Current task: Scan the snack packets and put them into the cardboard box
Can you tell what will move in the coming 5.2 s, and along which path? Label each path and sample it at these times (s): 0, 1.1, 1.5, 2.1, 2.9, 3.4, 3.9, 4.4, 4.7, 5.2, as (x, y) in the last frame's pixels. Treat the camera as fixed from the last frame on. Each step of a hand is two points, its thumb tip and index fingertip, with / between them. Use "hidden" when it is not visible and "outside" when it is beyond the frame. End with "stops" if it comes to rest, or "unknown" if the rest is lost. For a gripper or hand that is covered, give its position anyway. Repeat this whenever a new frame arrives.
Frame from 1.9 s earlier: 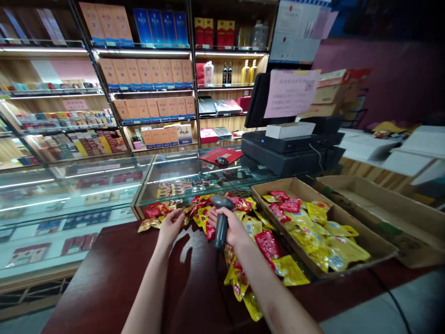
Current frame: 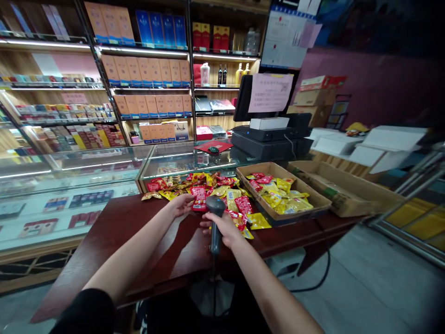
dark handheld barcode scanner: (216, 218) (205, 233) (205, 234) (221, 198) (296, 172) (243, 184) (205, 192) (202, 198) (205, 196) (201, 206)
red snack packet: (199, 198) (195, 194) (195, 195) (198, 199) (268, 178) hidden hidden hidden hidden hidden
yellow snack packet: hidden hidden hidden hidden hidden (197, 197) (194, 199) (187, 200) (190, 194) (192, 183)
left hand: (195, 198)/(195, 196) (195, 193)/(193, 191) (196, 192)/(193, 190) (198, 195)/(196, 193) (266, 167)/(267, 169) (208, 174)/(208, 175) (188, 195)/(189, 198) (187, 200)/(186, 199) (189, 194)/(188, 191) (194, 188)/(193, 185)
right hand: (206, 214)/(208, 213) (193, 232)/(196, 236) (193, 232)/(197, 238) (215, 197)/(213, 195) (289, 170)/(289, 167) (237, 181)/(236, 177) (198, 191)/(200, 189) (194, 197)/(194, 195) (197, 198)/(196, 194) (191, 204)/(192, 209)

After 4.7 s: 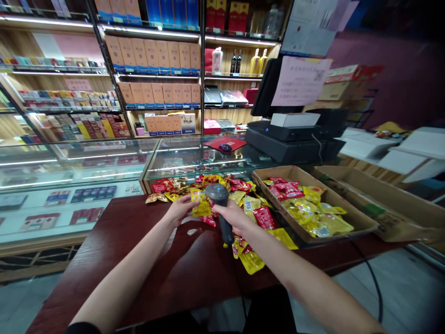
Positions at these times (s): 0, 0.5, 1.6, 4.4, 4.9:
dark handheld barcode scanner: (221, 209) (218, 224) (220, 216) (225, 216) (227, 211)
yellow snack packet: (201, 203) (205, 190) (207, 184) hidden hidden
red snack packet: (209, 221) (209, 221) (209, 221) (212, 215) (211, 201)
left hand: (200, 202)/(199, 197) (206, 196)/(205, 190) (207, 191)/(206, 185) (208, 203)/(208, 203) (216, 199)/(208, 194)
right hand: (211, 210)/(210, 205) (205, 221)/(206, 227) (207, 215)/(210, 223) (216, 213)/(215, 211) unknown

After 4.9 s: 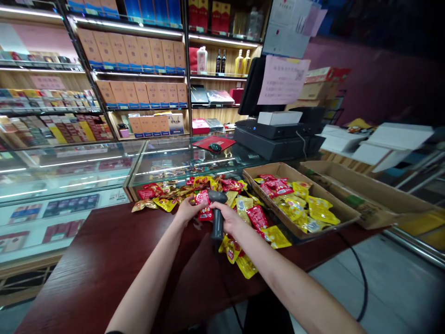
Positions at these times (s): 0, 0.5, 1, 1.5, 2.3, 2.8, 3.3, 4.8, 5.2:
dark handheld barcode scanner: (220, 214) (222, 208) (207, 238) (206, 240) (218, 220) (239, 201) (344, 178) (194, 195) (219, 216)
red snack packet: (203, 205) (201, 199) (193, 193) (194, 195) (195, 197) (225, 201) (336, 171) hidden hidden
gold snack packet: hidden hidden hidden hidden hidden hidden hidden (174, 197) (196, 215)
left hand: (209, 202)/(200, 197) (200, 199)/(197, 198) (192, 193)/(189, 194) (193, 194)/(187, 195) (195, 194)/(190, 195) (218, 198)/(213, 197) (312, 167)/(313, 167) (179, 201)/(178, 193) (201, 231)/(200, 219)

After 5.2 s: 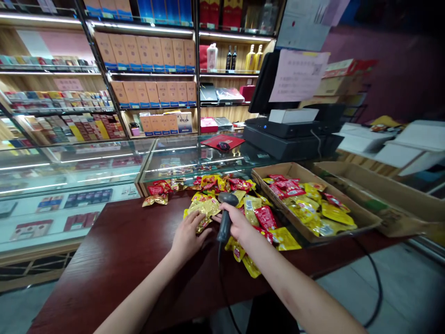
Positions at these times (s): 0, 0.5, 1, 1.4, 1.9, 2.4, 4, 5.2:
dark handheld barcode scanner: (226, 214) (236, 226) (221, 233) (224, 219) (217, 226) (217, 226) (264, 203) (275, 204)
gold snack packet: (203, 212) (200, 223) (200, 221) (203, 199) (209, 186) (207, 186) (236, 198) hidden
pale gold snack packet: (211, 208) (203, 226) stops
small yellow snack packet with red logo: (189, 214) (190, 219) (190, 224) (190, 228) stops
left hand: (207, 228)/(207, 216) (205, 232)/(194, 214) (205, 230)/(199, 215) (208, 209)/(206, 199) (210, 198)/(208, 188) (210, 198)/(206, 187) (226, 185)/(234, 194) (201, 180)/(207, 185)
right hand: (220, 208)/(220, 206) (227, 223)/(227, 217) (212, 231)/(210, 224) (214, 218)/(214, 214) (202, 226)/(203, 230) (205, 228)/(208, 235) (254, 196)/(252, 193) (264, 200)/(265, 198)

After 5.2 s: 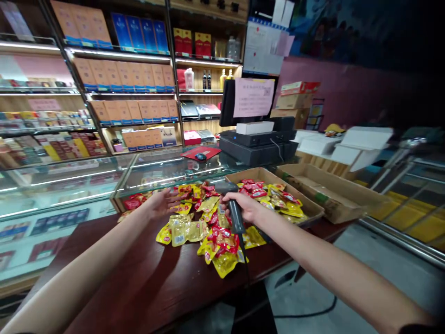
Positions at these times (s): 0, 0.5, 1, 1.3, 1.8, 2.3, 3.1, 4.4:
dark handheld barcode scanner: (232, 204) (212, 224) (216, 226) (217, 227) (196, 222) (181, 228) (181, 234) (201, 206)
pale gold snack packet: (179, 232) (180, 234) (181, 236) (180, 236) (178, 213) (168, 193) (170, 194) (177, 212)
left hand: (173, 189)/(179, 193) (187, 229)/(186, 221) (191, 235)/(190, 219) (191, 238)/(192, 220) (179, 210)/(178, 208) (168, 190)/(167, 187) (171, 193)/(171, 190) (172, 204)/(174, 204)
right hand: (224, 201)/(224, 199) (203, 220)/(205, 221) (208, 220)/(208, 222) (209, 221)/(207, 223) (187, 217)/(190, 219) (167, 225)/(174, 226) (169, 232)/(175, 236) (197, 199)/(193, 197)

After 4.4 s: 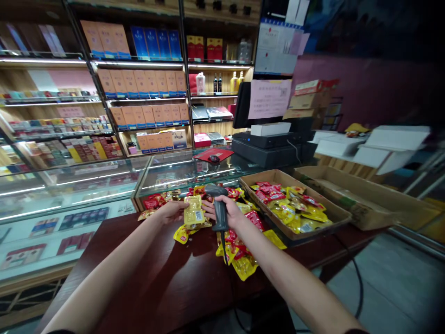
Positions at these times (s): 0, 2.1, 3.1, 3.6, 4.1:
dark handheld barcode scanner: (220, 207) hidden (216, 211) (214, 228) (210, 238)
gold foil snack packet: hidden (197, 222) (200, 226) (195, 202) (197, 201)
left hand: (190, 204)/(192, 204) (191, 210)/(191, 213) (202, 216)/(201, 216) (195, 196)/(192, 196) (196, 198)/(194, 197)

